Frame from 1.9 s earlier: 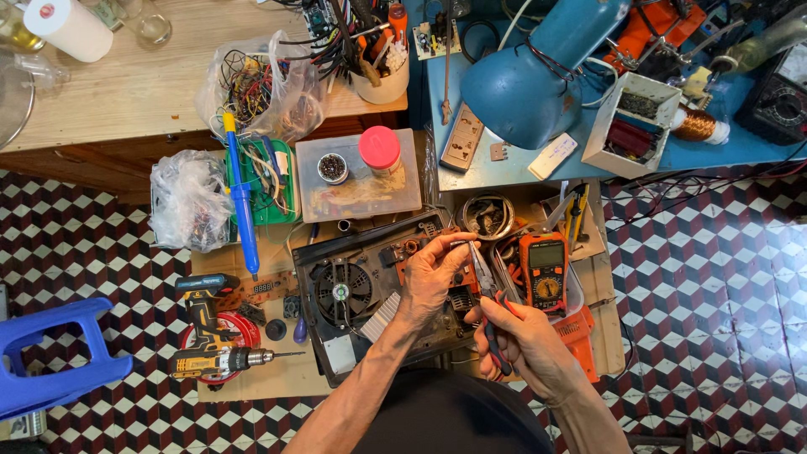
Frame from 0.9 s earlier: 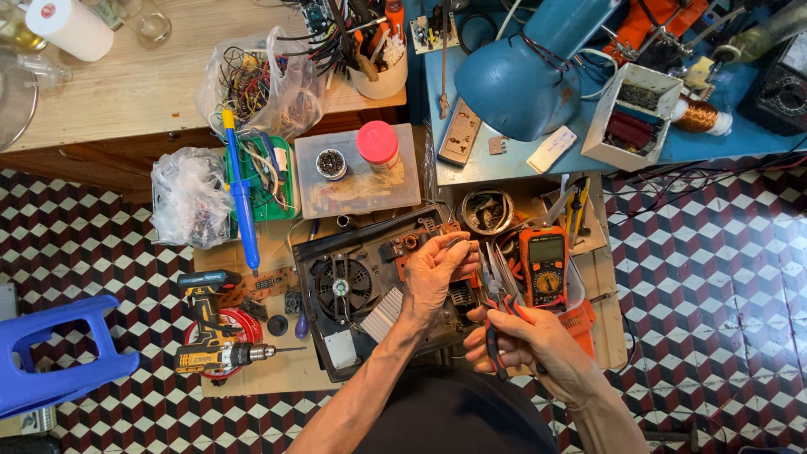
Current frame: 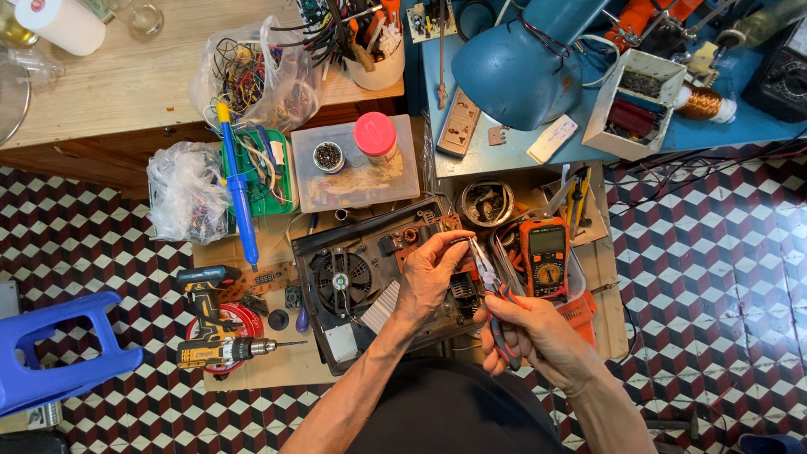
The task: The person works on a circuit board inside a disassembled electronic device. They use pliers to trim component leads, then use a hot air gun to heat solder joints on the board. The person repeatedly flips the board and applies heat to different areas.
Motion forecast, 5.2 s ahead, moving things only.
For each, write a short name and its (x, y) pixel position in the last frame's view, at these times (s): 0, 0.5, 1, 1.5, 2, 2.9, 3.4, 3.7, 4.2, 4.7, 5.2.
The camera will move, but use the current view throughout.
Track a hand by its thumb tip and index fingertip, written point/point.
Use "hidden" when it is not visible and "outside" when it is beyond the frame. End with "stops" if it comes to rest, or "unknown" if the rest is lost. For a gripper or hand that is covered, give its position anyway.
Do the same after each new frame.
needle-nose pliers with red and dark handles: (492, 286) (486, 286) (487, 285) (488, 283) (487, 298) (483, 283) (482, 282) (494, 322) (514, 326) (507, 315) (498, 301)
small black electronic component with metal leads: (469, 240) (466, 240) (466, 240) (464, 238) (456, 236) (459, 240) (459, 240) (435, 243) (446, 267) (458, 268) (458, 266)
left hand: (463, 247)/(471, 236) (463, 248)/(470, 237) (462, 249)/(468, 238) (460, 247)/(466, 235) (445, 237)/(452, 227) (452, 242)/(459, 232) (453, 242)/(458, 232) (426, 243)/(434, 236) (439, 271)/(437, 248) (449, 269)/(447, 244) (450, 262)/(449, 236)
right hand: (497, 296)/(483, 319) (490, 300)/(473, 317) (492, 298)/(475, 318) (492, 292)/(481, 316) (490, 299)/(472, 310) (481, 294)/(479, 320) (480, 295)/(475, 320) (493, 336)/(503, 343) (516, 345)/(525, 351) (479, 285)/(475, 278) (473, 269)/(471, 262)

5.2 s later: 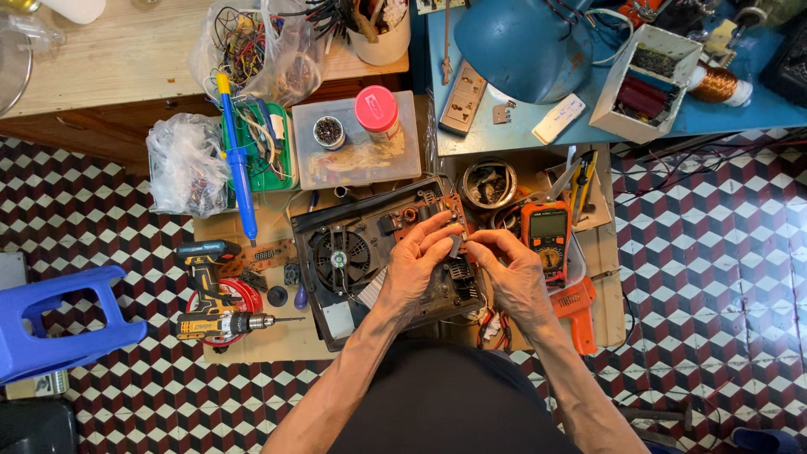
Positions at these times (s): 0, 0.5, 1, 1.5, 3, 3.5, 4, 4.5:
small black electronic component with metal leads: (456, 245) (468, 226) (466, 211) (461, 209) (467, 214) (465, 219) (442, 259) (422, 293)
left hand: (448, 241)/(449, 214) (457, 222)/(463, 219) (455, 203)/(464, 206) (451, 199)/(460, 206) (452, 202)/(464, 209) (451, 206)/(465, 210) (380, 283)/(380, 276) (411, 295)/(417, 292)
right hand: (472, 248)/(470, 241) (473, 226)/(474, 222) (479, 213)/(477, 212) (473, 211)/(470, 198) (486, 211)/(477, 210) (485, 214)/(476, 214) (441, 280)/(434, 283) (432, 295)/(427, 293)

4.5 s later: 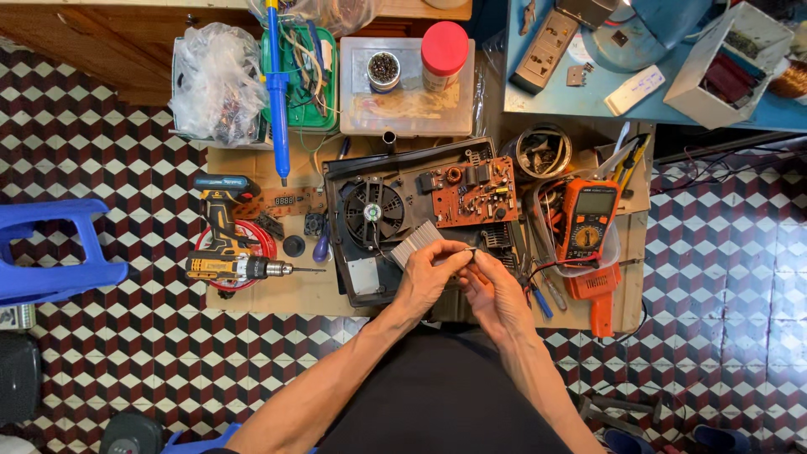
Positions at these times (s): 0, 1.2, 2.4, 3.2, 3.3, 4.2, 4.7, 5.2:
small black electronic component with metal leads: (473, 253) (526, 228) (479, 240) (489, 240) stops
orange and green circuit board: (473, 192) (471, 198) (503, 211) stops
left hand: (465, 253)/(467, 252) (433, 190)/(429, 201) (465, 227)/(473, 229) (479, 234)/(476, 229) stops
right hand: (483, 256)/(475, 254) (533, 232)/(538, 225) (489, 242)/(488, 233) (484, 247)/(495, 230) (486, 247)/(499, 228) (490, 251)/(502, 233) stops

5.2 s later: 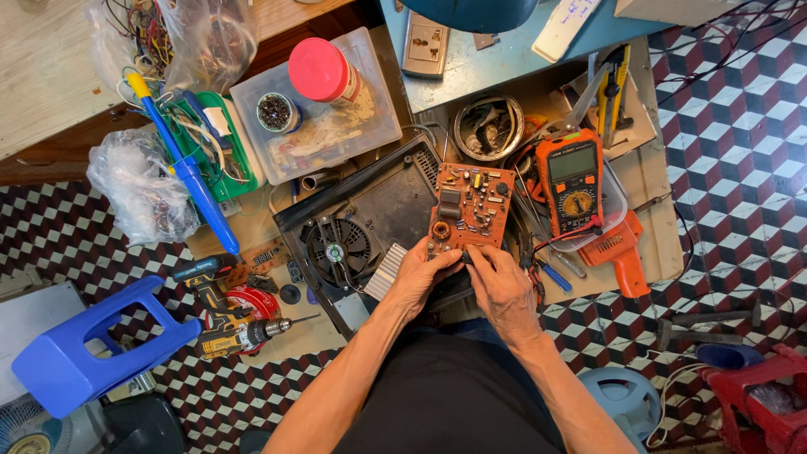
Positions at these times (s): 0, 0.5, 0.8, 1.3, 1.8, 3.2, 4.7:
orange and green circuit board: (470, 212) (460, 205) (449, 181) (456, 144) (461, 134) (461, 141) (466, 171)
left hand: (456, 250)/(456, 236) (421, 251)/(424, 217) (399, 223)/(377, 168) (416, 198)/(395, 166) (417, 177)/(404, 153) (417, 180)/(408, 154) (414, 197)/(411, 190)
right hand: (473, 269)/(476, 245) (471, 230)/(457, 224) (455, 213)/(447, 200) (450, 181)/(448, 179) (445, 180)/(440, 173) (449, 180)/(445, 181) (454, 210)/(450, 211)

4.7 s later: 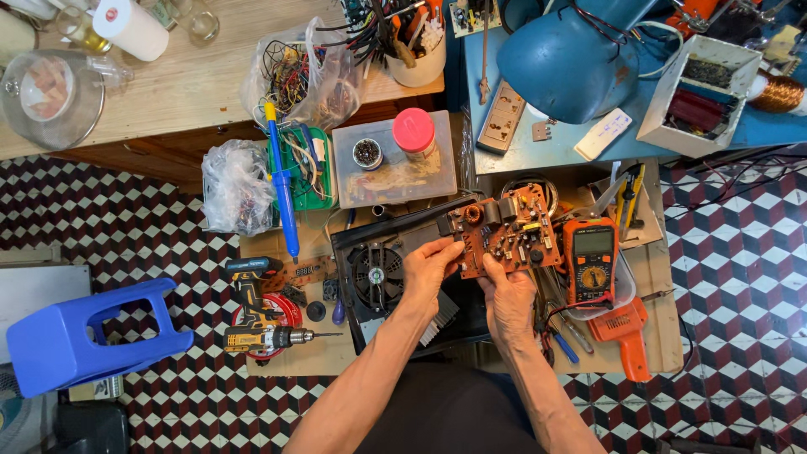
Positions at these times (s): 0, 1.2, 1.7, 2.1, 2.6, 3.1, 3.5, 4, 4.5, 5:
orange and green circuit board: (506, 232) (507, 237) (506, 243) (507, 244) (507, 258) (487, 269) (498, 261) (475, 252) (429, 237) (409, 249)
left hand: (458, 245)/(454, 241) (462, 247)/(458, 249) (447, 241)/(454, 252) (431, 262)/(432, 249) (456, 276)/(469, 251) (465, 276)/(464, 281) (451, 265)/(462, 259) (430, 254)/(450, 246) (397, 237)/(407, 226) (376, 267)/(389, 252)
right hand: (491, 260)/(487, 261) (494, 262)/(490, 259) (495, 263)/(491, 256) (500, 265)/(494, 258) (496, 267)/(489, 261) (533, 248)/(529, 248) (544, 286)/(548, 270) (537, 291)/(544, 275) (655, 291)/(685, 271) (736, 211)/(717, 208)

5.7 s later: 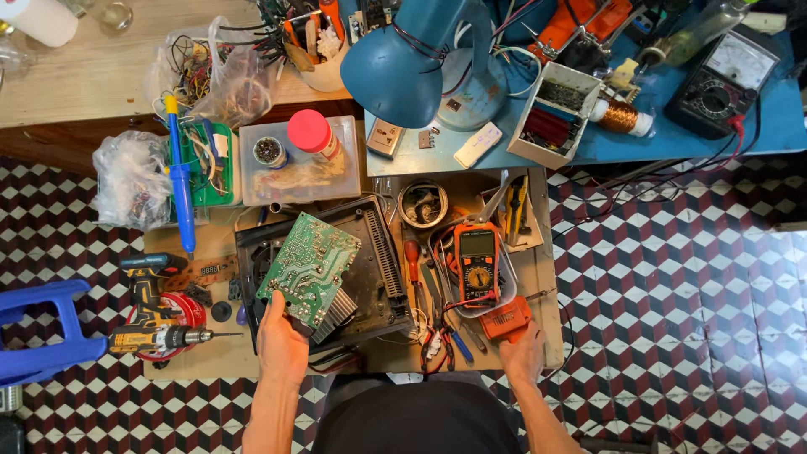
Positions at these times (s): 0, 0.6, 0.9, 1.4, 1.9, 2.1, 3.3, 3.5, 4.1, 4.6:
orange and green circuit board: (310, 269) (309, 271) (296, 272) (285, 295) (299, 317) (292, 307) (349, 335) (322, 337) (331, 316) (282, 305)
orange soldering gun: (507, 320) (553, 347) (419, 323) (236, 199) (204, 198) (225, 195) (210, 382) outside (214, 153) (259, 196)
left hand: (276, 292)/(289, 277) (271, 291)/(278, 286) (257, 292)/(276, 279) (243, 310)/(266, 300) (253, 326)/(272, 325) (250, 322)/(263, 318) (305, 355)/(318, 342) (276, 363)/(296, 351) (288, 326)/(306, 319) (229, 320)/(256, 317)
right hand: (505, 342)/(530, 323) (515, 327)/(520, 308) (410, 316)/(419, 303) (273, 212)/(291, 211) (257, 203)/(267, 178) (270, 204)/(283, 180) unknown

